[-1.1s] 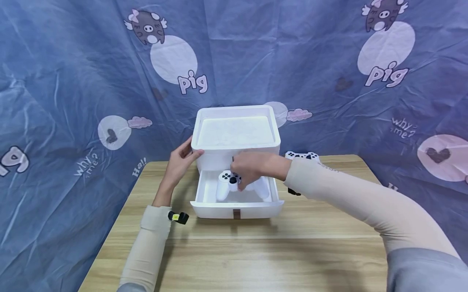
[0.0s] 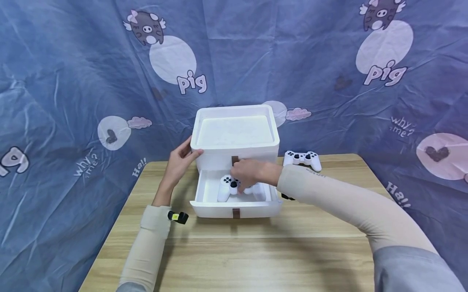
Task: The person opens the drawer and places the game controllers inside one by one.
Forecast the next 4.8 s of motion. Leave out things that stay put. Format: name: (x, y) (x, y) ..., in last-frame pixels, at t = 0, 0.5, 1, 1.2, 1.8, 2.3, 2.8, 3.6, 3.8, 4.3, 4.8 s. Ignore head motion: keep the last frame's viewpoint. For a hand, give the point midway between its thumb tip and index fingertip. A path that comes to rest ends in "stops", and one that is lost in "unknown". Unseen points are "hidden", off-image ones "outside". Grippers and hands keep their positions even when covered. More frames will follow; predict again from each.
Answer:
right hand: (242, 189) (242, 187) (249, 178) (255, 178) (261, 198) (260, 214) (251, 222) (241, 228) (239, 229) (236, 219) (235, 218)

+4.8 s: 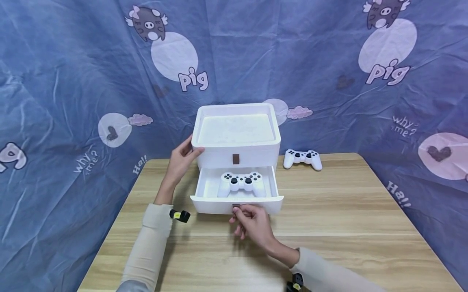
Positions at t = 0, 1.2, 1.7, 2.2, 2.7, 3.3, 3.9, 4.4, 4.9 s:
white drawer with brown tab: (236, 206) (237, 186) (237, 180) (237, 176) stops
right hand: (236, 216) (238, 191) (238, 185) (238, 179) (238, 177) (244, 182) (242, 195) (238, 196) (239, 188)

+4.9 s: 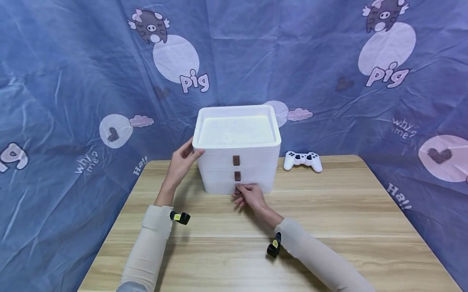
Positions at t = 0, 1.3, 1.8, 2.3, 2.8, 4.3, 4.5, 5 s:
white drawer with brown tab: (238, 188) (238, 199) (238, 209) (239, 218) stops
right hand: (239, 190) (239, 202) (240, 214) (241, 224) (241, 228) (298, 171) (305, 160) (308, 153)

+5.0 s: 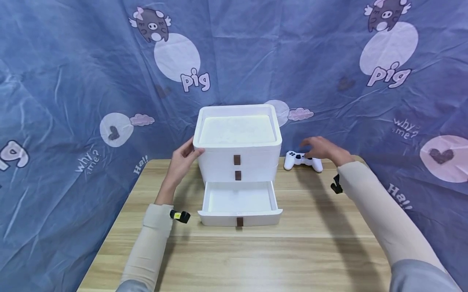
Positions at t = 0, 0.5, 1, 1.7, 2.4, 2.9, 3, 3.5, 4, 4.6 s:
right hand: (309, 152) (307, 153) (307, 156) (307, 163) (310, 162) (315, 160) (315, 159) (315, 159) (314, 162) (307, 174)

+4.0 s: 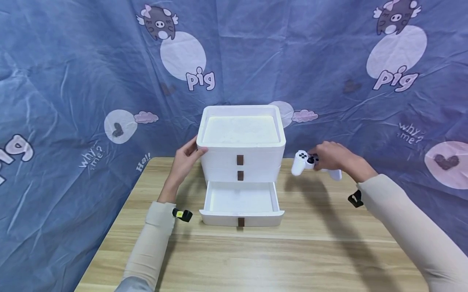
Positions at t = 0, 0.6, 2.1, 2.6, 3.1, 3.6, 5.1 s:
white game controller: (317, 161) (309, 169) (259, 185) (249, 190) (246, 193) (244, 196) (243, 197)
right hand: (317, 164) (311, 176) (260, 191) (251, 195) (248, 197) (246, 201) (250, 197)

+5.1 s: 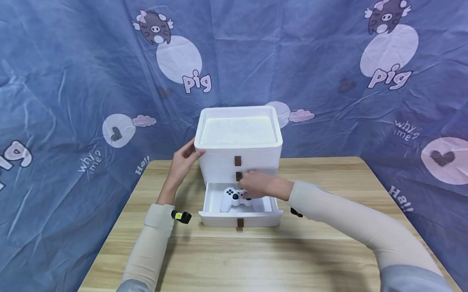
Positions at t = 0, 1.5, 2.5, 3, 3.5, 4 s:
right hand: (248, 197) (254, 229) (247, 235) (243, 232) (241, 226) (241, 219)

